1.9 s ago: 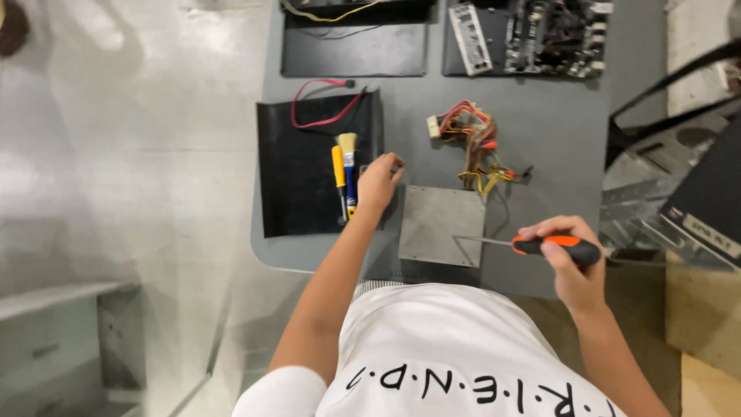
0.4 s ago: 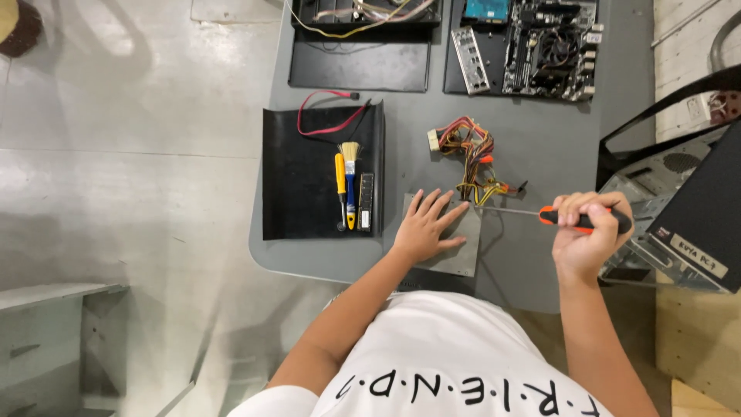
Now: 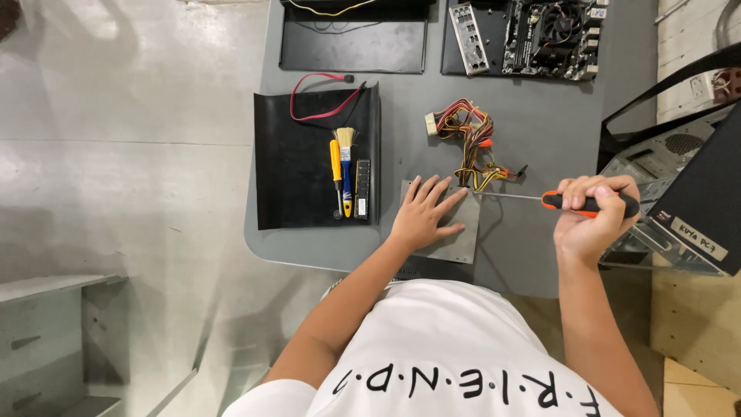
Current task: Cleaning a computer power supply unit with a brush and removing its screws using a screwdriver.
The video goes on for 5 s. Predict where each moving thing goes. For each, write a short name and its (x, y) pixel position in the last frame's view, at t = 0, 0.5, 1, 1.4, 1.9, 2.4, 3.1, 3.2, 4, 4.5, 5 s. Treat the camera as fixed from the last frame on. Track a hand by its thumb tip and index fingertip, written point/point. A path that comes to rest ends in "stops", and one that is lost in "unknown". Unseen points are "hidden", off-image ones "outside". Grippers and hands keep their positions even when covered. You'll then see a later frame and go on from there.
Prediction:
orange and black screwdriver: (567, 202) (566, 196) (562, 194) (560, 196) (556, 194) (539, 194) (502, 181) (504, 178) (534, 186) (534, 183) (524, 179)
left hand: (463, 226)/(465, 189) (463, 226)/(465, 190) (463, 224)/(465, 189) (463, 224)/(465, 189) (462, 224)/(464, 190) (462, 226)/(464, 191) (494, 200)/(493, 188) (496, 193)/(497, 181) (528, 196)/(531, 174) (528, 201)/(543, 165) (533, 193)/(519, 174)
right hand: (596, 192)/(598, 203) (593, 186)/(594, 197) (589, 184)/(592, 194) (582, 186)/(583, 197) (574, 183)/(573, 193) (545, 184)/(547, 195) (504, 191)/(489, 174) (501, 173)/(517, 150) (539, 176)/(531, 132) (570, 164)/(550, 177) (578, 143)/(572, 164)

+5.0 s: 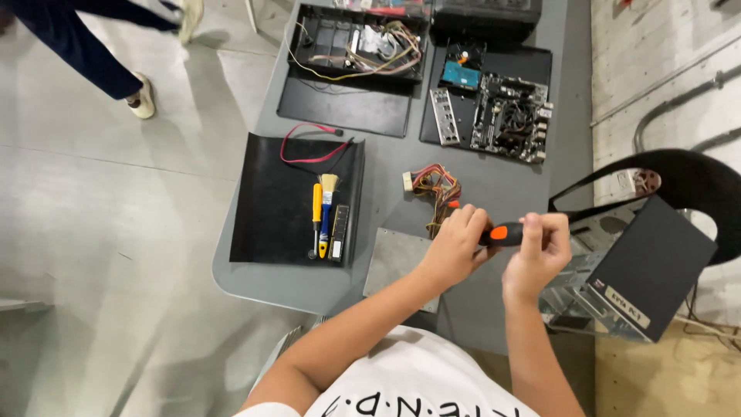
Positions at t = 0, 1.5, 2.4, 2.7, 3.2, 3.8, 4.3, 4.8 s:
orange and black screwdriver: (491, 235) (489, 230) (495, 225) (490, 231) (482, 232) (485, 221) (492, 217) (486, 211)
left hand: (497, 249)/(487, 231) (496, 255)/(495, 226) (493, 241)/(502, 217) (496, 251)/(491, 221) (490, 249)/(474, 230) (476, 235)/(486, 207) (487, 230)/(483, 215) (484, 235)/(481, 201)
right hand: (534, 210)/(529, 227) (504, 203)/(490, 216) (516, 199)/(528, 213) (525, 222)/(514, 204) (511, 216)/(488, 223) (508, 193)/(503, 197) (523, 188)/(523, 188) (488, 196)/(506, 196)

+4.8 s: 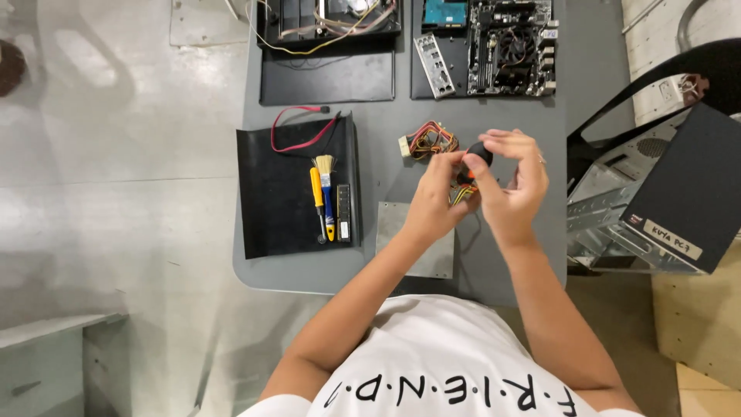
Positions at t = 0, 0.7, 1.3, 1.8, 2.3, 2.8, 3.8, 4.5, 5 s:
orange and black screwdriver: (471, 169) (474, 184) (476, 193) (492, 191) (502, 198) (551, 238) (504, 211) (488, 212) (475, 205)
left hand: (479, 195)/(468, 158) (479, 203)/(481, 164) (482, 202)/(464, 190) (437, 196)/(447, 181) (446, 216)/(444, 205) (442, 205)/(439, 215) (444, 213)/(441, 206) stops
right hand: (465, 154)/(486, 149) (478, 177)/(475, 171) (457, 179)/(469, 164) (518, 196)/(506, 161) (541, 193)/(534, 155) (604, 236)/(588, 212) (530, 192)/(521, 198) (495, 198)/(491, 200) (478, 194)/(469, 202)

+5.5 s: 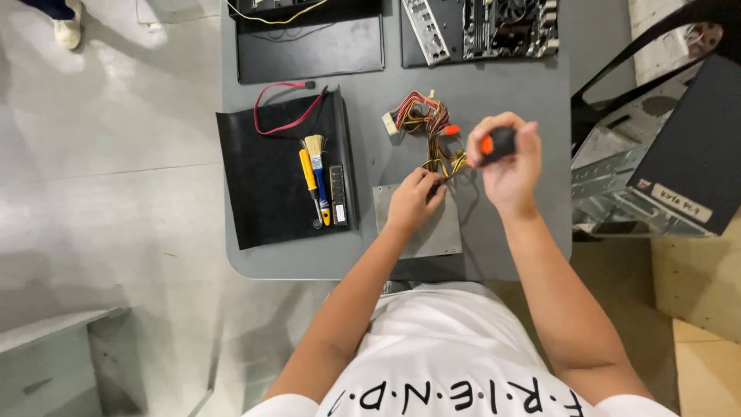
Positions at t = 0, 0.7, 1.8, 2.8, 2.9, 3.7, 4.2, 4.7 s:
orange and black screwdriver: (485, 148) (477, 215) (494, 209) (533, 269) (513, 270) (499, 274) (494, 276) (493, 275)
gray power supply unit with cables: (417, 220) (410, 240) (406, 246) (406, 245) (405, 246) (415, 246) stops
left hand: (443, 188)/(440, 181) (440, 212)/(434, 202) (438, 211)/(435, 204) (432, 198)/(434, 204) (431, 199)/(433, 208) (430, 193)/(435, 203) (443, 198)/(436, 205) (433, 192)/(433, 201)
right hand: (536, 125)/(480, 139) (515, 239)/(491, 175) (528, 203)/(511, 192) (566, 296)/(552, 279) (551, 290)/(534, 271) (530, 277)/(509, 264) (520, 276)/(500, 266) (520, 275)/(501, 265)

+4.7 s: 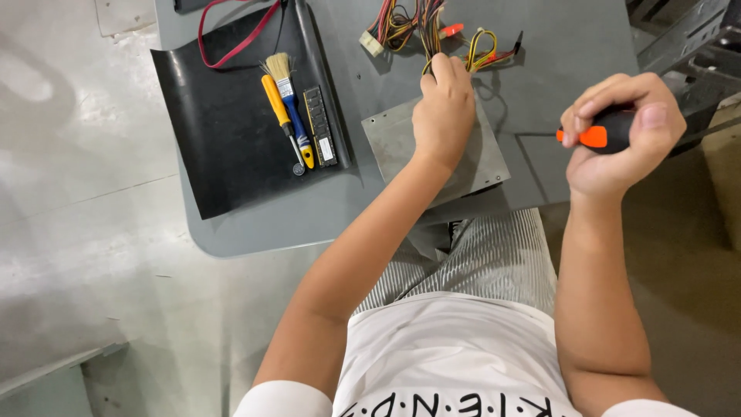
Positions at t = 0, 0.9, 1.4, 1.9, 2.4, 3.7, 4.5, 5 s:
orange and black screwdriver: (581, 136) (603, 138) (651, 198) (634, 183) (629, 145) (605, 123) stops
left hand: (447, 77)/(450, 89) (348, 72)/(343, 74) (444, 111)/(443, 109) (488, 174)/(497, 173) (490, 173)/(498, 171) (482, 175)/(496, 172) (487, 178)/(494, 174) (490, 178)/(492, 174)
right hand: (647, 104)/(591, 118) (693, 112)/(619, 123) (713, 228)/(705, 236) outside/(723, 190) (733, 97)/(699, 128) (718, 84)/(656, 34) (693, 88)/(649, 94) (682, 76)/(630, 94)

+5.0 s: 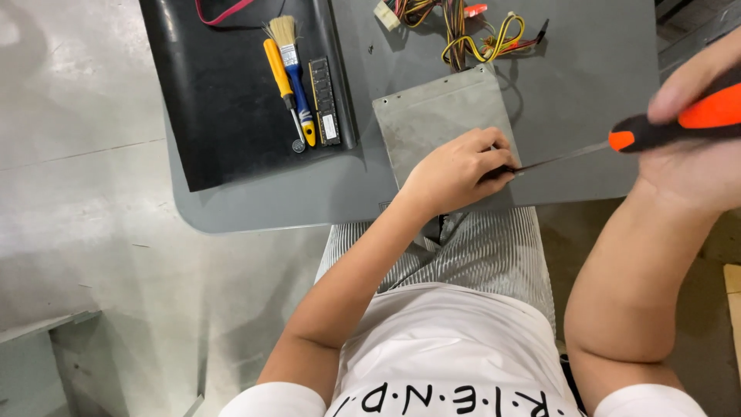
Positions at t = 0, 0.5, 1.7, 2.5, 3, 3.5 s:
orange and black screwdriver: (648, 132) (654, 127) (687, 98) (673, 148) (694, 191) (707, 218)
left hand: (510, 174)/(513, 169) (511, 174)/(514, 169) (524, 170)/(522, 157) (519, 168)/(516, 163) (518, 165)/(509, 162) (509, 174)/(515, 153)
right hand: outside/(682, 97) outside/(700, 102) outside/(716, 80) outside unknown

